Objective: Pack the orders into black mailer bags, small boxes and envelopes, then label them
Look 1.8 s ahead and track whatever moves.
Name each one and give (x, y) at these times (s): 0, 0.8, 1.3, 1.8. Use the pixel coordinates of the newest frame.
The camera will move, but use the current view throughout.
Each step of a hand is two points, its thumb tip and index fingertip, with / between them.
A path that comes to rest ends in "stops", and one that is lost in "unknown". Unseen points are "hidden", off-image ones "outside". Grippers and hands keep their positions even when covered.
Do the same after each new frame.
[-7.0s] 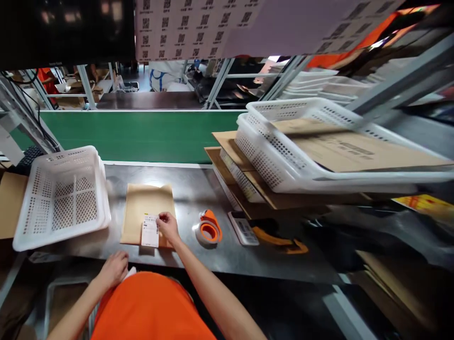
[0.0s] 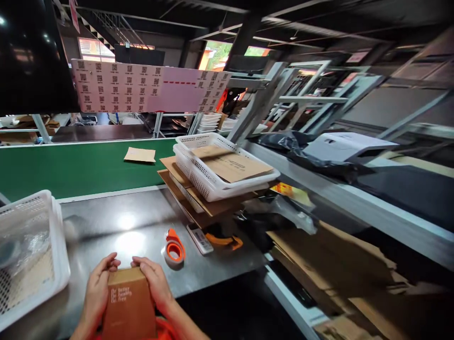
small cardboard box: (128, 302) (130, 276) (127, 285) (113, 280)
orange tape dispenser: (174, 248) (173, 252) (133, 271) (135, 274)
left hand: (112, 266)/(115, 254) (116, 281)/(122, 266) (116, 282)/(123, 265) (113, 267)/(123, 275)
right hand: (139, 261)/(132, 256) (173, 249)/(173, 244) (146, 275)/(126, 270) (146, 274)/(125, 269)

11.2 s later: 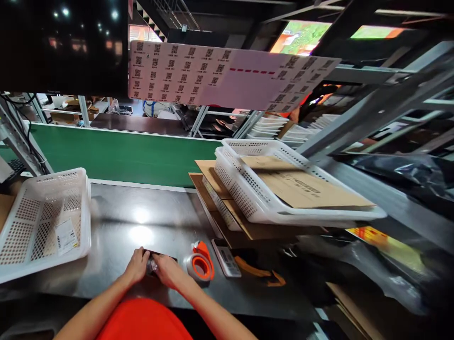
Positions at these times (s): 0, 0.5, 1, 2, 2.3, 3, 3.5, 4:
small cardboard box: (160, 264) (154, 258) (156, 263) (161, 262) (161, 259) (159, 255) stops
round silver tin: (152, 265) (154, 259) (151, 262) (162, 261) (162, 259) (165, 261) (157, 260) (158, 256)
clear bubble wrap pouch: (152, 265) (154, 259) (151, 262) (162, 261) (162, 259) (165, 261) (157, 260) (158, 256)
right hand: (160, 267)/(151, 262) (167, 262)/(161, 261) (162, 261)/(157, 261) (167, 287)/(167, 266) (172, 280)/(171, 256) (171, 277)/(170, 254) (167, 277)/(163, 257) (164, 273)/(163, 262)

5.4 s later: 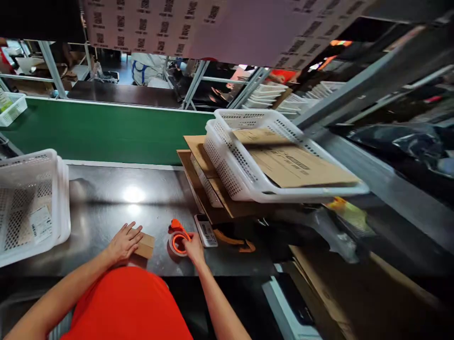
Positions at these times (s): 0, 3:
orange tape dispenser: (178, 240) (182, 269)
left hand: (135, 245)/(144, 236) (134, 220)/(131, 232)
right hand: (186, 240)/(185, 236) (193, 282)/(177, 261)

